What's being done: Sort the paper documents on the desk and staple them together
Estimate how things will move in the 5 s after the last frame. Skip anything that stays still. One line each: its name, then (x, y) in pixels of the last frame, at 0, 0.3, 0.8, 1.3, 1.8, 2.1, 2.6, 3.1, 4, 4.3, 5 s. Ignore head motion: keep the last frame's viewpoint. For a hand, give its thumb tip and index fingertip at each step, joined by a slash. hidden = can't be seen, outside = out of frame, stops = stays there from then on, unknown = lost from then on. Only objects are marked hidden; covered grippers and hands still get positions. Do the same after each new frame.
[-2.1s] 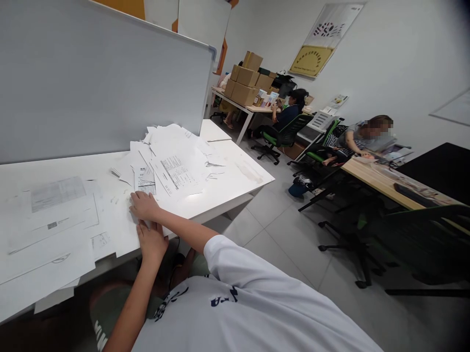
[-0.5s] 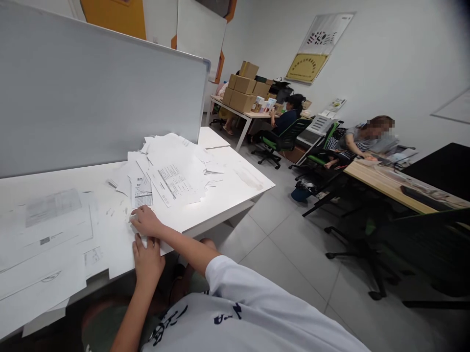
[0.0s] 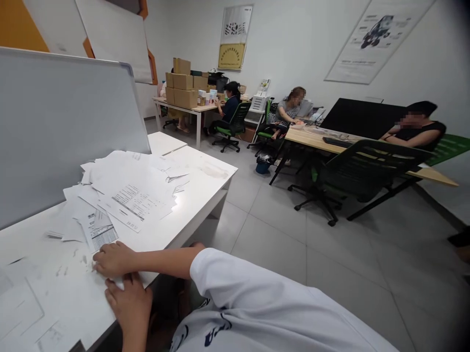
mostly blank white paper set: (99, 301) (99, 307) (98, 306) (95, 310) (103, 313) stops
left hand: (142, 284)/(131, 268) (141, 286)/(130, 270) (142, 284)/(131, 267) (141, 292)/(130, 272) (144, 298)/(132, 276) stops

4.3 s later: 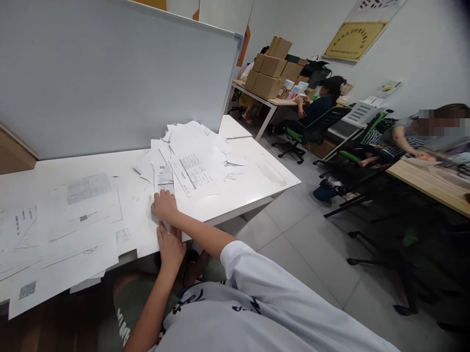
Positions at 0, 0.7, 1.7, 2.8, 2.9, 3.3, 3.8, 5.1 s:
cream stapler: hidden hidden (152, 199) (163, 216) (163, 218) (165, 217) stops
mostly blank white paper set: (150, 235) (150, 236) (149, 233) (164, 235) (164, 237) (168, 233) (170, 232) (173, 236)
left hand: (178, 240)/(177, 220) (179, 240)/(177, 219) (177, 239)/(175, 220) (187, 247)/(182, 226) (189, 248)/(183, 225) (186, 243)/(184, 225) (185, 241)/(185, 224) (185, 246)/(186, 229)
right hand: (153, 203)/(156, 199) (154, 202)/(157, 199) (153, 201)/(156, 197) (161, 206)/(162, 202) (162, 207)/(162, 203) (164, 206)/(163, 205) (163, 203)/(164, 205) (162, 202)/(165, 204)

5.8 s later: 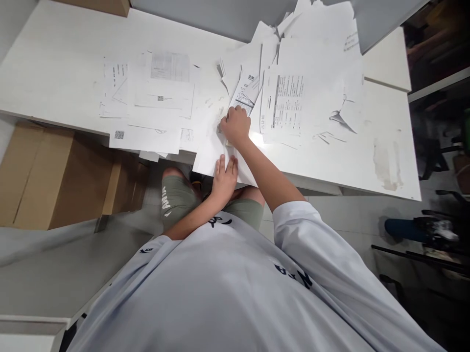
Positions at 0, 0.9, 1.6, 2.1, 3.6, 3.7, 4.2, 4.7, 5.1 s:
cream stapler: (222, 133) (221, 131) (221, 132) (227, 124) stops
mostly blank white paper set: (220, 157) (221, 160) (222, 165) (244, 196) (236, 183) (231, 182) (273, 99) (291, 111) (291, 111)
paper set with faint gray print: (170, 71) (170, 71) (170, 71) (170, 71) (170, 71) (170, 71) (170, 71) (170, 71) (164, 80)
left hand: (229, 174)/(236, 160) (231, 176)/(235, 163) (226, 180)/(233, 169) (236, 206)/(246, 196) (215, 202)/(230, 192) (218, 203)/(232, 196) (189, 202)/(197, 190) (153, 162)/(154, 146) (158, 103)/(154, 92)
right hand: (224, 113)/(226, 118) (222, 111)/(225, 117) (223, 113)/(224, 120) (223, 101)/(227, 109) (251, 161)/(239, 157) (250, 163)/(237, 159) (301, 72)/(299, 73) (223, 207)/(219, 196) (248, 208)/(254, 197)

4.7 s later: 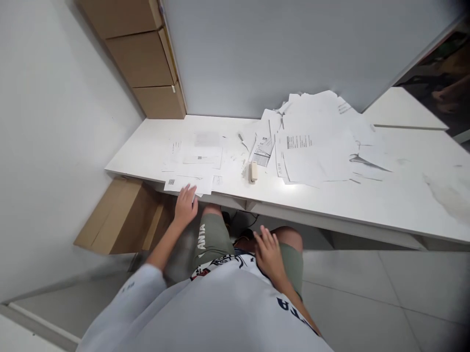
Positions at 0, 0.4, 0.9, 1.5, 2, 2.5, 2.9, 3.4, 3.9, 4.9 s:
paper set with faint gray print: (206, 143) (206, 144) (206, 155) (219, 178) (226, 187) (233, 189) (236, 199) (228, 194) stops
left hand: (195, 197)/(197, 186) (201, 157)/(199, 151) (202, 169)/(202, 166) (209, 196)/(214, 194) (219, 217)/(216, 206) (218, 209)/(218, 207) (216, 207)/(219, 209) (219, 208)/(221, 207) (223, 210)/(223, 208) (217, 207)/(219, 203)
right hand: (255, 245)/(250, 233) (283, 246)/(289, 235) (241, 237)/(241, 227) (238, 232)/(235, 225) (247, 205)/(240, 204) (260, 202)/(258, 210) (264, 213)/(268, 214) (248, 211)/(253, 212) (249, 204)/(252, 207) (246, 212)/(247, 220)

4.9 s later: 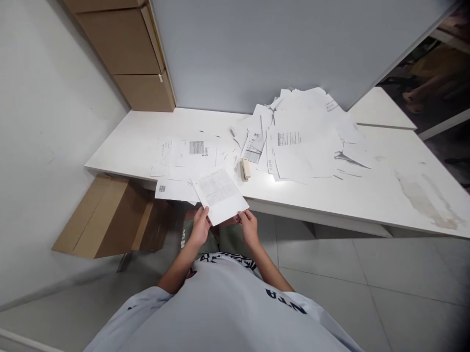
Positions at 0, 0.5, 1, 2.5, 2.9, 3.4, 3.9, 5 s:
paper set with faint gray print: (220, 195) (225, 201) (236, 196) (232, 192) (229, 192) (230, 193) (232, 191) (236, 189)
left hand: (209, 207)/(211, 203) (220, 209)/(220, 205) (234, 204)/(233, 201) (210, 215)/(209, 214) (211, 216)/(212, 216) (211, 216)/(214, 217) (212, 215)/(215, 217) (217, 213)/(219, 216)
right hand: (238, 211)/(239, 218) (267, 182)/(261, 178) (242, 175)/(242, 165) (237, 187)/(239, 176) (235, 189)/(240, 176) (238, 192)/(241, 176) (241, 191)/(240, 177) (257, 211)/(263, 208)

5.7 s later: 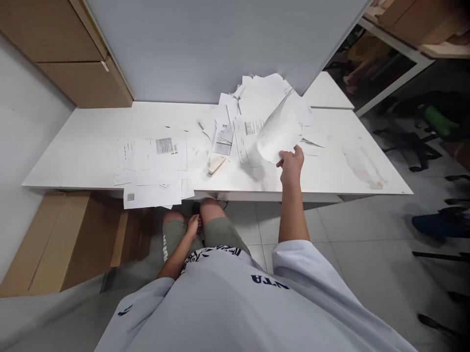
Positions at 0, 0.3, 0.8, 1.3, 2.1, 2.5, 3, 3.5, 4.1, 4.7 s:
paper set with faint gray print: (279, 132) (285, 140) stops
paper with dark text block: (164, 147) (164, 147) (166, 150) (177, 163) (196, 178) (200, 186) (220, 189) (230, 196) (222, 201) (217, 204)
plain white sheet: hidden hidden hidden hidden hidden hidden (184, 178) (186, 180) (191, 196) (191, 201)
left hand: (201, 211)/(201, 215) (210, 229)/(210, 232) (173, 171)/(157, 163) (185, 189)/(176, 177) (192, 202)/(197, 196) (194, 211)/(193, 201) (185, 206)/(186, 204) (187, 204)/(192, 195) (210, 230)/(215, 224) (191, 225)/(188, 215)
right hand: (282, 155)/(294, 145) (270, 164)/(297, 156) (275, 166)/(290, 159) (276, 166)/(278, 156) (202, 199)/(201, 198) (206, 204)/(205, 200) (221, 207)/(222, 204) (230, 216)/(232, 213) (222, 221)/(221, 219) (219, 226)/(222, 217)

